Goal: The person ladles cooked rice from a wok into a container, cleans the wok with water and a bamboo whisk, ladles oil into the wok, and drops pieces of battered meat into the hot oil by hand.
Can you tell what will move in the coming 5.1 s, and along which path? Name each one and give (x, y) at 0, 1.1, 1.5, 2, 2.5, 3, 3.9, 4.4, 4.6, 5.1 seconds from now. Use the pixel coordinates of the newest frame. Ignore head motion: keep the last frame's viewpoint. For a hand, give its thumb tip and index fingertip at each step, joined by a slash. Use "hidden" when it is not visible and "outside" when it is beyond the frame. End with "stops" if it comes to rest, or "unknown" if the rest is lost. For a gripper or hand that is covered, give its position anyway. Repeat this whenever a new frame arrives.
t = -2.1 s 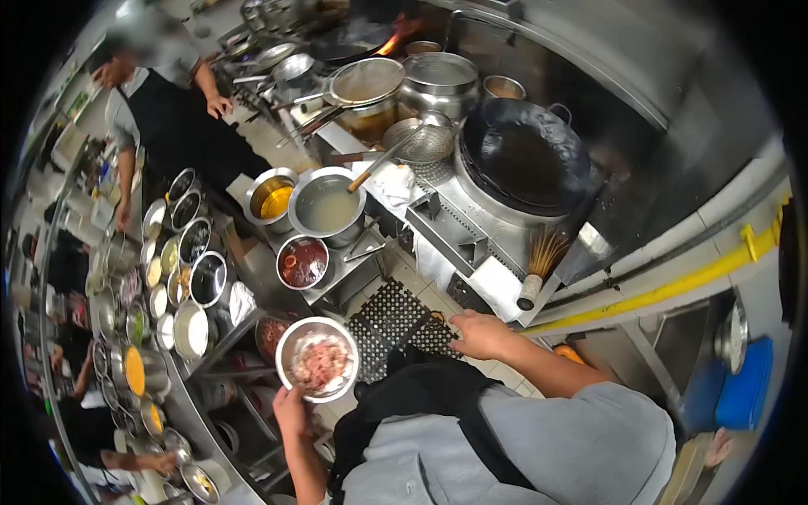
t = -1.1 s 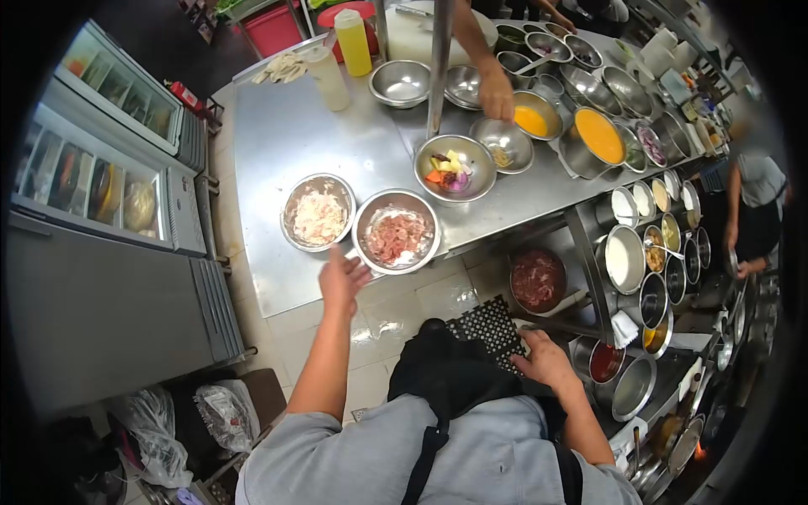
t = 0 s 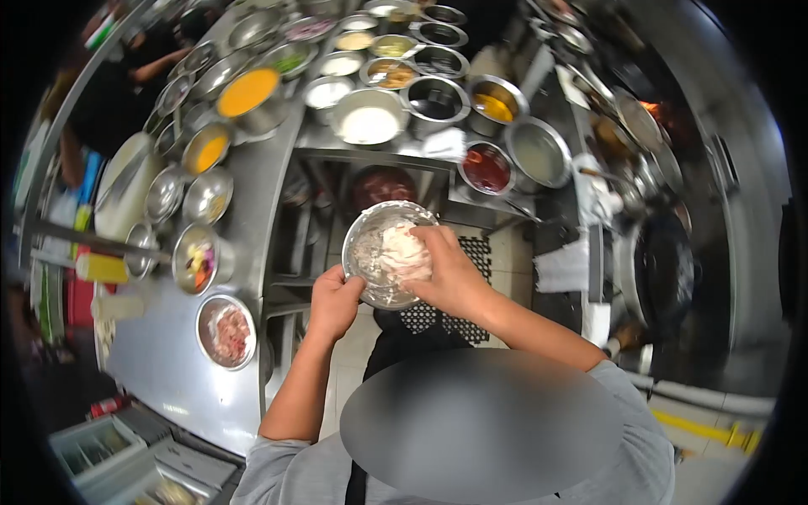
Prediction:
steel bowl coated with white batter: (389, 254) (635, 444) (634, 440) (634, 440) hidden hidden hidden hidden hidden hidden
clump of white battered meat: (404, 254) (554, 503) (577, 435) (623, 321) (679, 277) (670, 249) (644, 224) (637, 221) (637, 221) (631, 221)
left hand: (362, 278)/(370, 274) (627, 435)/(619, 433) (633, 441)/(620, 460) (670, 305)/(670, 322) (701, 266)/(703, 277) (688, 235)/(694, 243) (675, 208)/(681, 218) (670, 205)/(676, 214) stops
right hand: (413, 278)/(418, 231) outside (612, 461)/(625, 454) (672, 325)/(683, 315) (706, 283)/(707, 276) (712, 260)/(708, 257) (721, 271)/(714, 274) (716, 267)/(715, 265) (716, 264)/(715, 262) (701, 248)/(699, 254)

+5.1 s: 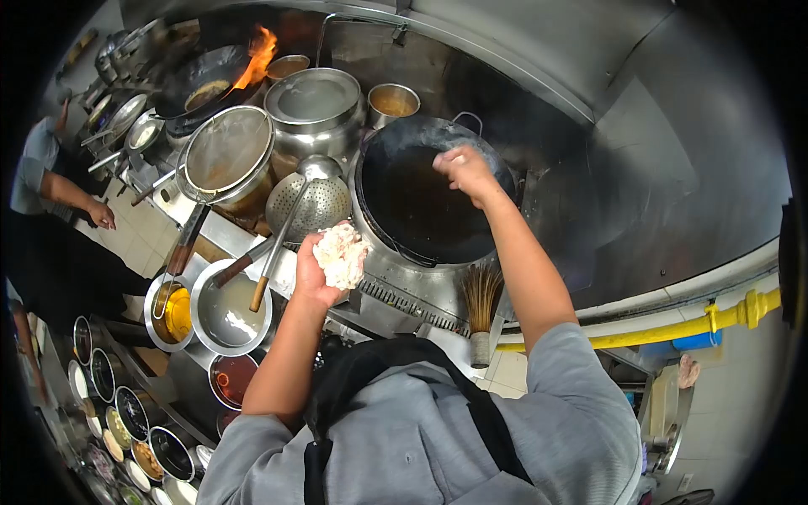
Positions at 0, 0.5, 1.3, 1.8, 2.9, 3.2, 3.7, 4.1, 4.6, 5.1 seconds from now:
clump of white battered meat: (341, 255) (335, 272) (395, 257) (391, 251) (353, 255) (343, 259) (341, 264) (342, 281) (372, 280) (379, 272)
piece of battered meat: (456, 160) (430, 191) stops
piece of battered meat: hidden hidden hidden hidden hidden (446, 157) (449, 159) (419, 209) stops
left hand: (323, 234)/(348, 221) (316, 248)/(340, 239) (380, 233)/(409, 229) (375, 223)/(400, 218) (337, 230)/(360, 223) (327, 236)/(348, 226) (324, 240)/(345, 230) (321, 262)/(348, 252) (375, 249)/(388, 246) (372, 247)/(395, 247)
right hand: (439, 159)/(446, 162) (435, 183)/(435, 179) (418, 231)/(411, 224) (411, 235)/(410, 212) (479, 132)/(474, 154) (447, 153)/(442, 149) (446, 155)/(448, 172) (424, 194)/(431, 186) (386, 274)/(390, 258) (418, 241)/(406, 229)

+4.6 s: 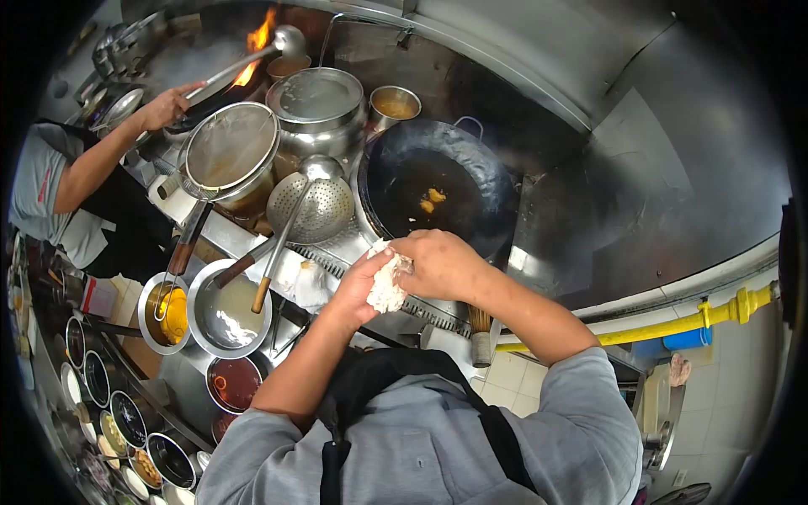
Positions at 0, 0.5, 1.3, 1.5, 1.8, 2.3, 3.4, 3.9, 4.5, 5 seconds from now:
clump of white battered meat: (388, 280) (395, 272) (413, 285) (413, 289) (413, 283) (404, 285) (353, 281) (403, 251) (403, 254) (375, 250)
piece of battered meat: hidden hidden hidden (429, 239) (442, 222) (498, 198) (444, 193) (453, 198) hidden hidden
piece of battered meat: hidden hidden hidden hidden hidden hidden hidden hidden (437, 233) (479, 185)
left hand: (390, 250)/(401, 247) (388, 248)/(410, 248) (422, 259)/(436, 261) (420, 262)/(437, 267) (416, 256)/(432, 261) (407, 255)/(424, 262) (337, 252)/(358, 254) (393, 227)/(409, 228) (391, 228)/(408, 228) (366, 224)/(382, 223)
right hand: (403, 274)/(406, 258) (435, 242)/(422, 230) (438, 255)/(428, 238) (437, 241)/(429, 236) (454, 214)/(447, 212) (508, 184)/(506, 182) (439, 194)/(442, 191) (415, 261)/(415, 240) (429, 247)/(425, 226) (477, 173)/(474, 177)

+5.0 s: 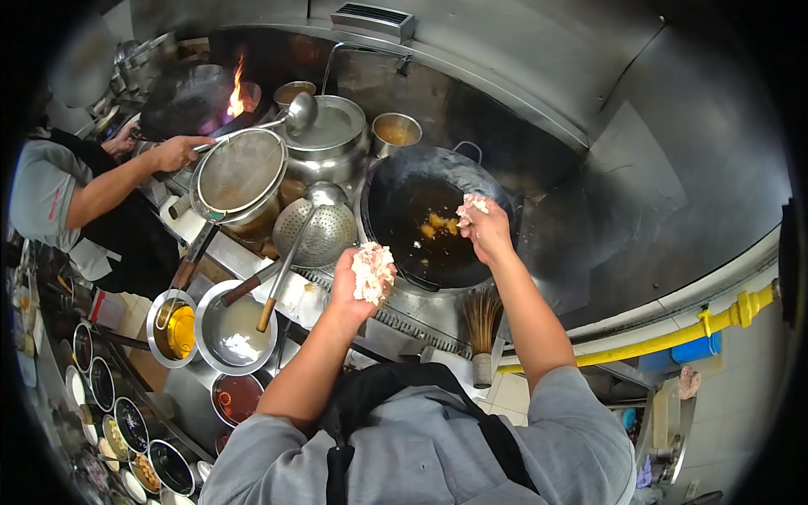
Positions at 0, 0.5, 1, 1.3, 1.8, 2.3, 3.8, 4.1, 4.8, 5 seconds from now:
clump of white battered meat: (371, 273) (334, 286) (345, 279) (383, 257) (393, 270) (376, 270) (407, 302) (413, 299) (397, 298) (393, 301)
piece of battered meat: (472, 208) (427, 198) hidden hidden hidden hidden hidden hidden hidden hidden
piece of battered meat: hidden hidden hidden hidden (415, 250) (468, 218) hidden hidden hidden hidden
piece of battered meat: hidden hidden hidden hidden hidden hidden hidden hidden (460, 243) (479, 237)
left hand: (363, 249)/(378, 247) (321, 264)/(336, 262) (329, 261)/(342, 258) (372, 239)/(384, 240) (384, 246)/(402, 243) (367, 249)/(378, 249) (406, 295)/(424, 283) (416, 285)/(425, 279) (390, 257)/(409, 277) (388, 274)/(413, 284)
right hand: (470, 197)/(467, 201) (416, 199)/(423, 198) (404, 217)/(404, 216) (388, 275)/(395, 255) (418, 258)/(409, 243) (468, 215)/(465, 198) (433, 290)/(422, 277) (432, 287)/(427, 278) (458, 241)/(454, 231) (485, 224)/(474, 219)

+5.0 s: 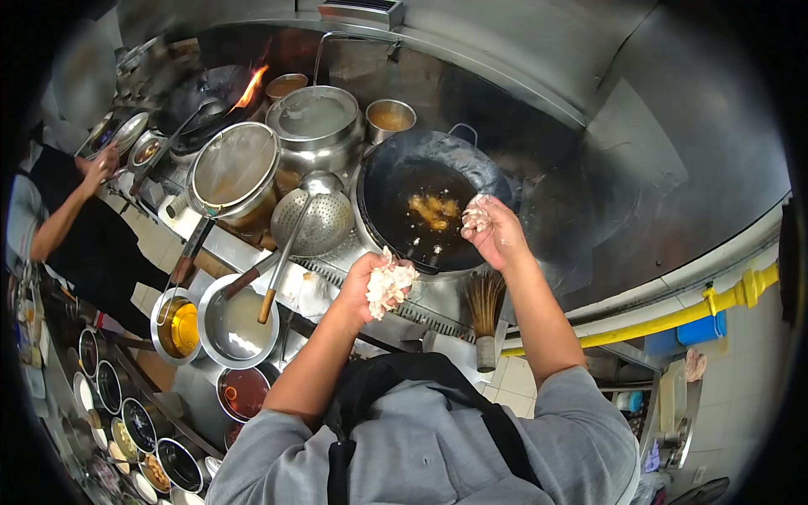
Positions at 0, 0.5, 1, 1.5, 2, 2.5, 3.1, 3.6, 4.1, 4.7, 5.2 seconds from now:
clump of white battered meat: (390, 284) (368, 274) (349, 286) (397, 274) (399, 275) (394, 267) (383, 270) (383, 272) (365, 276) (383, 271) (415, 266)
piece of battered meat: (476, 216) (467, 193) (416, 218) hidden hidden hidden hidden hidden hidden hidden hidden
piece of battered meat: hidden hidden hidden hidden hidden hidden (476, 217) (484, 200) (437, 208) hidden hidden
left hand: (384, 257)/(411, 266) (358, 248)/(376, 247) (338, 265)/(354, 264) (397, 259)/(409, 250) (395, 259)/(411, 252) (380, 250)/(400, 238) (372, 254)/(388, 240) (377, 256)/(386, 245) (351, 254)/(367, 247) (383, 251)/(385, 250) (408, 249)/(410, 247)
right hand: (481, 203)/(469, 198) (478, 161)/(472, 181) (417, 221)/(420, 214) (409, 271)/(406, 252) (447, 243)/(436, 240) (411, 257)/(408, 259) (478, 199)/(469, 207) (484, 190)/(481, 185) (428, 212)/(428, 201) (408, 256)/(403, 246) (434, 256)/(425, 250)

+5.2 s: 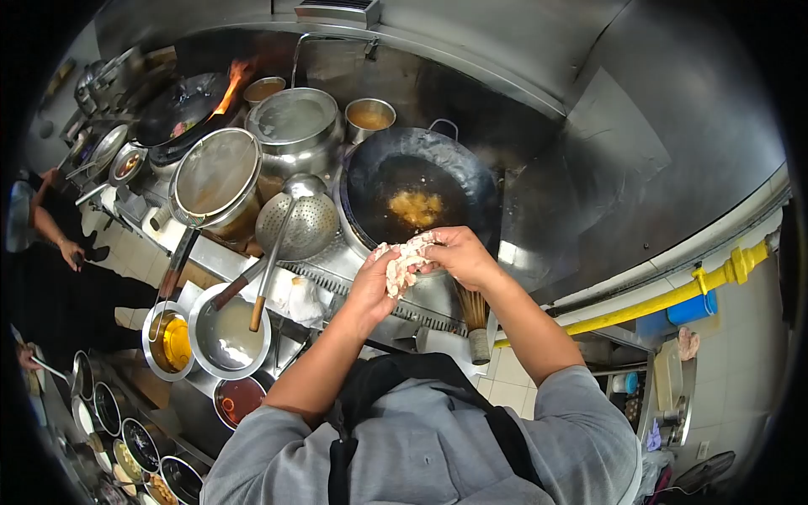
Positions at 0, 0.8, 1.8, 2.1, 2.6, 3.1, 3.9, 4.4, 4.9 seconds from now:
clump of white battered meat: (404, 264) (396, 265) (386, 269) (384, 272) (382, 272) (367, 274) (369, 245) (378, 250) (370, 260)
piece of battered meat: hidden (436, 235) (491, 204) (490, 199) (493, 196) (452, 199) hidden hidden hidden
piece of battered meat: hidden hidden hidden hidden hidden hidden hidden (402, 228) (456, 203)
left hand: (396, 248)/(398, 246) (397, 259)/(395, 244) (385, 257)/(383, 246) (382, 259)/(388, 245) (380, 260)/(381, 250) (362, 251)/(361, 251) (367, 249)/(366, 227) (378, 253)/(380, 235) (368, 244)/(371, 242)
right hand: (422, 253)/(413, 248) (440, 237)/(431, 229) (491, 199)/(489, 192) (492, 189)/(483, 184) (501, 175)/(495, 184) (443, 202)/(448, 195) (399, 258)/(388, 218) (403, 243)/(391, 232) (455, 198)/(447, 190)

